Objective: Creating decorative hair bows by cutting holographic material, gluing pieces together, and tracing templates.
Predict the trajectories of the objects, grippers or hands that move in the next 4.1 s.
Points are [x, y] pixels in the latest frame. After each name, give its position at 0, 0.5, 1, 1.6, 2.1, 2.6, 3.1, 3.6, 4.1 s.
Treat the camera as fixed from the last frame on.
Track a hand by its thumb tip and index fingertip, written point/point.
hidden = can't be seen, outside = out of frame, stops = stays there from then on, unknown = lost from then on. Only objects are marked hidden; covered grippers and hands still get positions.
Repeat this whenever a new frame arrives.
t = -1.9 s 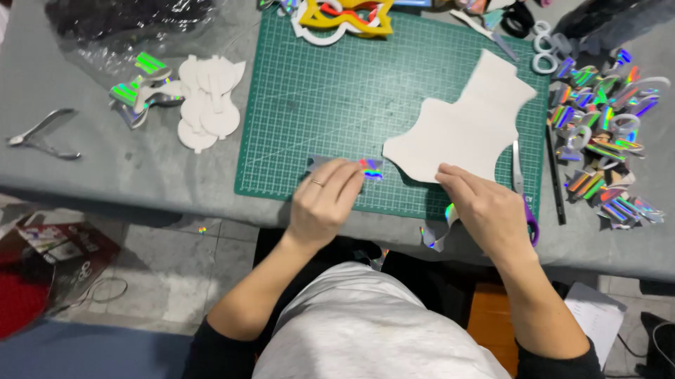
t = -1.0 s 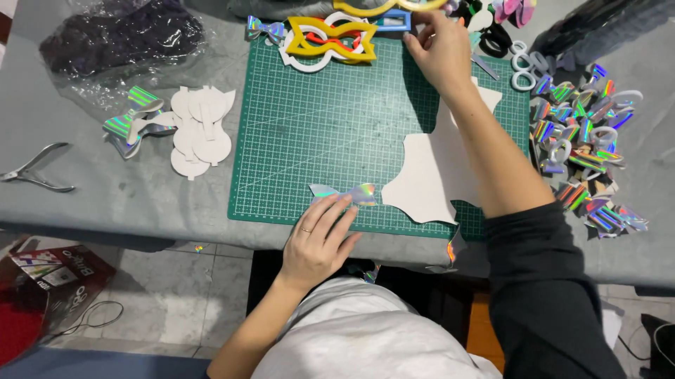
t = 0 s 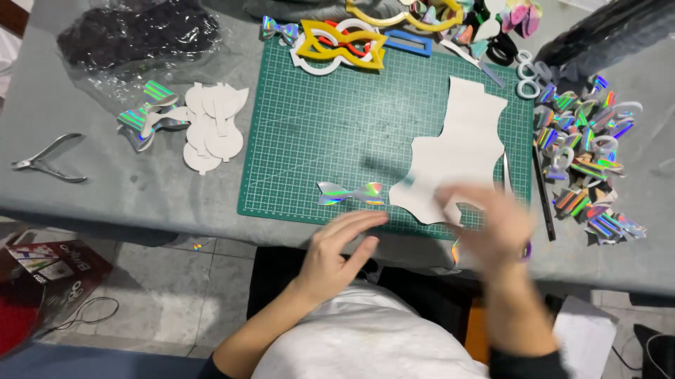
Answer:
teal glue tube: [413, 183] [402, 215] [441, 212] [444, 190] [435, 190] [431, 215] [403, 222] [413, 215] [407, 229]
small translucent glue cap: hidden [376, 226] [386, 265] [321, 142] [321, 134] stops
left hand: [377, 241]/[382, 219] [376, 239]/[374, 225] [382, 271]/[393, 286] [332, 153]/[321, 131] [387, 212]/[384, 191] [375, 218]/[373, 209] [356, 252]/[351, 247] [353, 249]/[356, 237] [351, 240]/[353, 229]
right hand: [440, 201]/[451, 190] [380, 229]/[385, 215] [465, 201]/[437, 217] [450, 191]/[445, 184] [443, 190]/[443, 179] [439, 213]/[441, 210] [404, 218]/[407, 215] [416, 210]/[415, 208] [412, 223]/[423, 221]

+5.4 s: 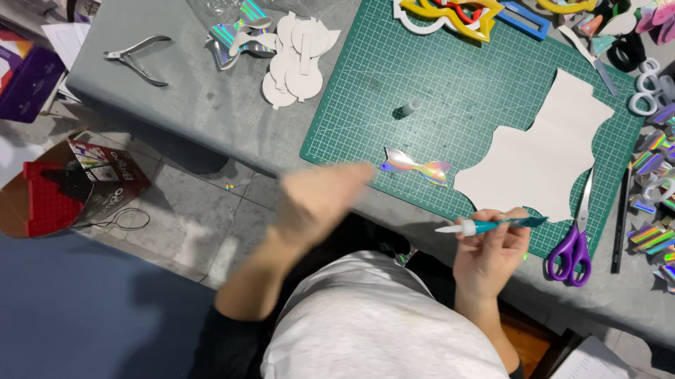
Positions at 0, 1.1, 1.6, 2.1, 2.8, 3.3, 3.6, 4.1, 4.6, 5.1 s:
flat holographic bow tail piece: [416, 166] [416, 166] [416, 166] [416, 166] [416, 171] [411, 189] stops
teal glue tube: [493, 224] [506, 228] [507, 226] [524, 213] [511, 211] [478, 199] [452, 195] [452, 183] stops
folded holographic bow: [239, 24] [341, 129] [353, 135] stops
folded holographic bow: [243, 48] [243, 48] [236, 49] [317, 90] [426, 146] stops
left hand: [359, 179]/[367, 169] [330, 155]/[321, 116] [228, 70]/[221, 47] [294, 123]/[292, 115] [396, 195]/[406, 175] [410, 235]/[413, 199] [424, 251]/[421, 201] [423, 246]/[423, 200] [413, 240]/[426, 200] [412, 241]/[425, 201]
right hand: [504, 225]/[501, 221] [516, 226]/[509, 227] [517, 225]/[510, 227] [535, 217]/[535, 208] [508, 214]/[503, 210] [469, 199]/[469, 194] [444, 195]/[450, 195] [443, 185]/[446, 185] stops

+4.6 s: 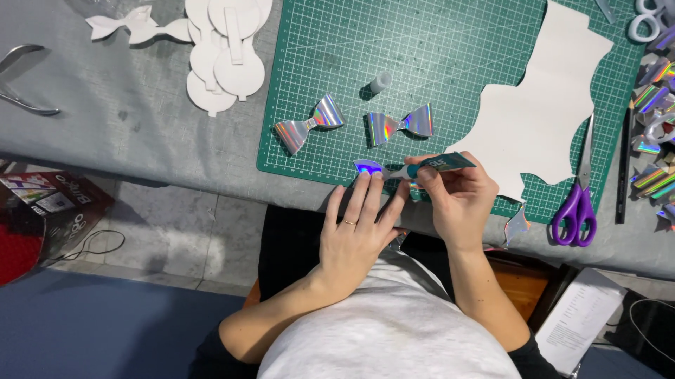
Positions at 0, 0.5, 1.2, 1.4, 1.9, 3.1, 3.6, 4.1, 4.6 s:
teal glue tube: [432, 165] [433, 166] [434, 168] [433, 167] [434, 167] [465, 93] [473, 92] stops
folded holographic bow: [400, 125] [400, 125] [400, 125] [400, 125] [400, 125] [400, 125] [402, 136] [412, 149] [398, 143]
left hand: [399, 229]/[406, 188] [398, 229]/[405, 190] [398, 230]/[407, 191] [399, 230]/[406, 191] [398, 229]/[407, 190] [378, 229]/[364, 193] [372, 213]/[363, 176] [379, 188]/[382, 154] [366, 217]/[367, 177]
right hand: [424, 166]/[428, 163] [422, 165]/[427, 164] [423, 166]/[430, 165] [423, 165]/[429, 166] [424, 165]/[430, 164] [465, 101]/[478, 80] [429, 155]/[430, 122] [431, 173]/[442, 149] [429, 115]/[425, 140]

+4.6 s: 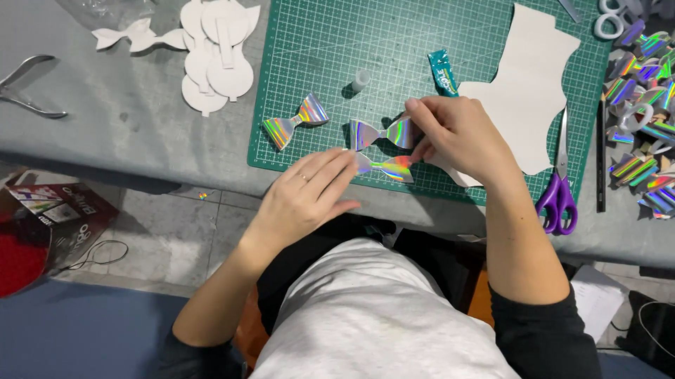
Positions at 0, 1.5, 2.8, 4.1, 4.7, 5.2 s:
flat holographic bow tail piece: [378, 165] [382, 133] [373, 135] stops
folded holographic bow: [382, 134] [388, 124] hidden hidden hidden [365, 131]
left hand: [355, 203]/[353, 164] [371, 133]/[363, 128] [365, 132]/[346, 142] [367, 133]/[346, 139] [363, 167]/[368, 138] [369, 180]/[369, 136]
right hand: [408, 105]/[408, 130] [408, 134]/[414, 121] [384, 134]/[397, 118] [390, 148]/[379, 134] [392, 149]/[382, 138] [397, 159]/[383, 141]

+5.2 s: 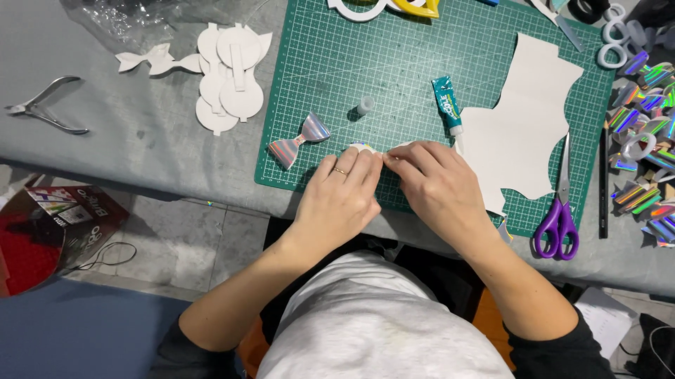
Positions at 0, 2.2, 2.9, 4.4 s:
folded holographic bow: [371, 148] [385, 153] hidden hidden
right hand: [402, 176]/[389, 158] [406, 176]/[387, 147] [406, 179]/[392, 151] [419, 180]/[398, 154]

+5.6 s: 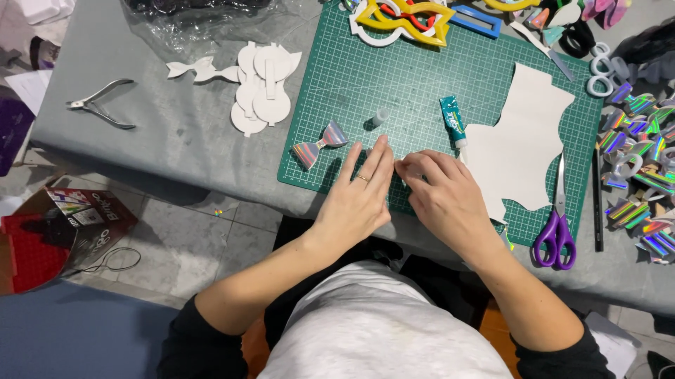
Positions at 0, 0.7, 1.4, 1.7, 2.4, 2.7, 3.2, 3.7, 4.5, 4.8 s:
flat holographic bow tail piece: [395, 162] [396, 162] [397, 160] [399, 161] [402, 174] [199, 122] [123, 133] stops
folded holographic bow: hidden hidden hidden hidden [402, 178] [196, 120] [119, 130] stops
flat white-backed bow tail piece: [284, 59] [284, 59] [284, 59] [284, 59] [284, 59] [284, 59] [284, 59] [269, 45] [366, 107] [411, 136]
left hand: [383, 200]/[385, 156] [387, 204]/[382, 159] [386, 204]/[384, 154] [379, 202]/[378, 152] [376, 175]/[381, 163] [218, 125]/[212, 121] [236, 108]/[212, 76] [275, 107]/[261, 85] [275, 115]/[258, 94] [311, 166]/[283, 128]
right hand: [412, 188]/[400, 167] [414, 189]/[400, 167] [412, 181]/[401, 162] [422, 185]/[411, 162] [407, 186]/[411, 151] [412, 175]/[415, 144] [342, 95]/[345, 70] [286, 53]/[284, 19] unknown

